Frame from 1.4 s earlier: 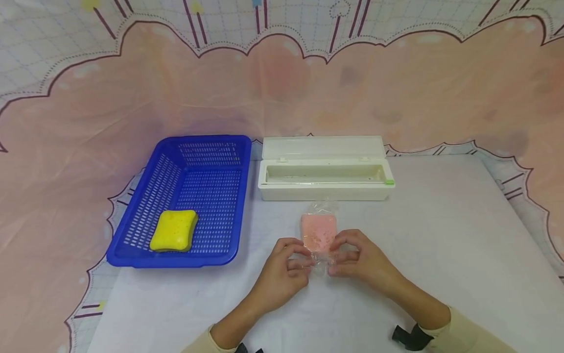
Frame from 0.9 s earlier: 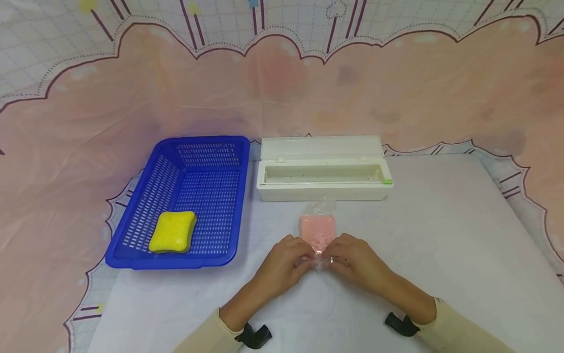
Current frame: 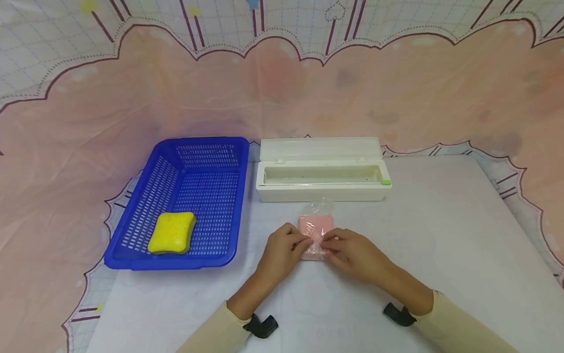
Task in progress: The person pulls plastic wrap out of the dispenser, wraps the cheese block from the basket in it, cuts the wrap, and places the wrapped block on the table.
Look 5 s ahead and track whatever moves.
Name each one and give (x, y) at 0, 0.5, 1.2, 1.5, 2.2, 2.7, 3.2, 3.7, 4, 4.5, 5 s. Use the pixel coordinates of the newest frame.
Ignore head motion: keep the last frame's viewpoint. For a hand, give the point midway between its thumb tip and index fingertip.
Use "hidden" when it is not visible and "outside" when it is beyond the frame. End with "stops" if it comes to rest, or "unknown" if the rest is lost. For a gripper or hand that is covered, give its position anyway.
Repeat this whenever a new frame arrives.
left hand: (305, 241) (301, 263) (303, 259) (299, 248) (298, 243) (287, 230) (303, 249) (288, 226) (293, 230) (294, 228) (295, 223)
right hand: (318, 251) (320, 262) (319, 262) (324, 249) (328, 246) stops

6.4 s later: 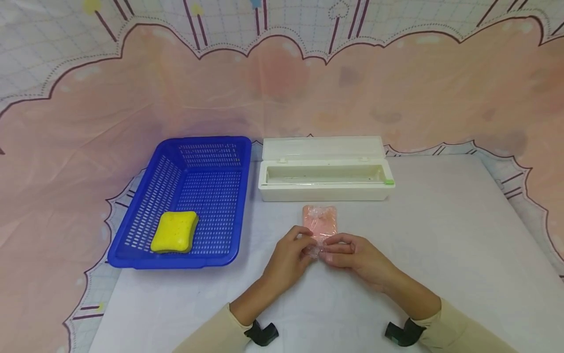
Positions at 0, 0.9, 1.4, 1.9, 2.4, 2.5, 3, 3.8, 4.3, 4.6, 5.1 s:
pink block in plastic wrap: (320, 226) (320, 231) (320, 233) (321, 249) (326, 249) (330, 250) (369, 247) (426, 217) (421, 212) stops
left hand: (310, 251) (310, 239) (304, 246) (307, 237) (313, 237) (315, 238) (342, 238) (405, 218) (401, 214) stops
right hand: (319, 252) (316, 232) (318, 245) (320, 242) (325, 234) (329, 233) (368, 233) (430, 205) (424, 202) stops

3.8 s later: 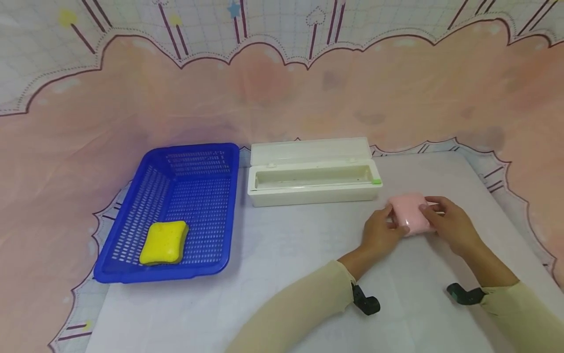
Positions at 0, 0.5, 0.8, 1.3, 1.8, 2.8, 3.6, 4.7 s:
pink block in plastic wrap: (411, 214) (406, 209) (406, 210) (405, 212) (395, 208) stops
left hand: (393, 215) (389, 212) (389, 212) (389, 212) (373, 227) (269, 185) (268, 187) (265, 179)
right hand: (416, 202) (410, 199) (410, 199) (410, 200) (422, 189) (326, 187) (329, 182) (327, 175)

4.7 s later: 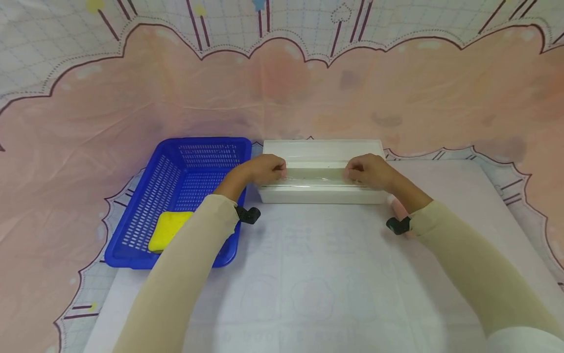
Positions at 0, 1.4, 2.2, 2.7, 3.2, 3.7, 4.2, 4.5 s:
clear plastic wrap sheet: (316, 179) (325, 178) (327, 179) (327, 226) (325, 247) (326, 255) (333, 260) (332, 259)
left hand: (276, 176) (275, 172) (262, 169) (262, 263) (273, 310) (275, 315) (270, 324) (268, 323)
right hand: (339, 176) (363, 172) (388, 161) (399, 248) (368, 294) (375, 293) (413, 285) (406, 291)

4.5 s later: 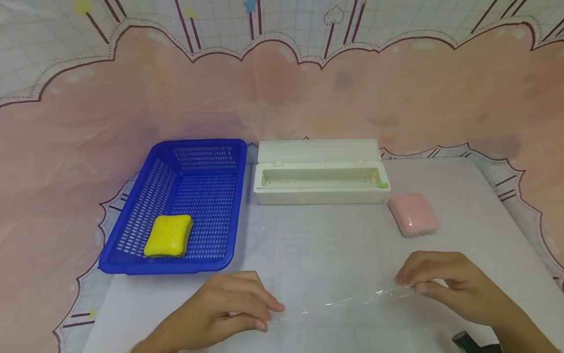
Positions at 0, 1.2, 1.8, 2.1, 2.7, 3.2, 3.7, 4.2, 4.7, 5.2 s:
left hand: (265, 326) (278, 297) (274, 292) (279, 284) (275, 285) (269, 286) (202, 222) (182, 212) (178, 221) (177, 217)
right hand: (403, 289) (369, 285) (371, 278) (363, 277) stops

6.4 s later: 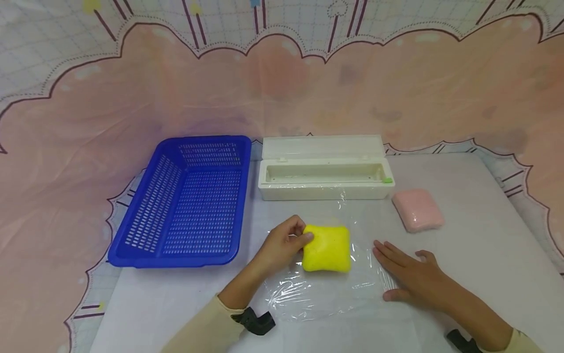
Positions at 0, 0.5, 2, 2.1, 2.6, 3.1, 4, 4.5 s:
clear plastic wrap sheet: (325, 258) (325, 258) (325, 258) (327, 258) (328, 251) (328, 238) stops
left hand: (302, 235) (309, 242) (276, 316) (275, 317) (275, 302) (273, 272) (282, 252) (316, 268)
right hand: (369, 272) (369, 273) (376, 305) (374, 302) (373, 299) (376, 269) unknown

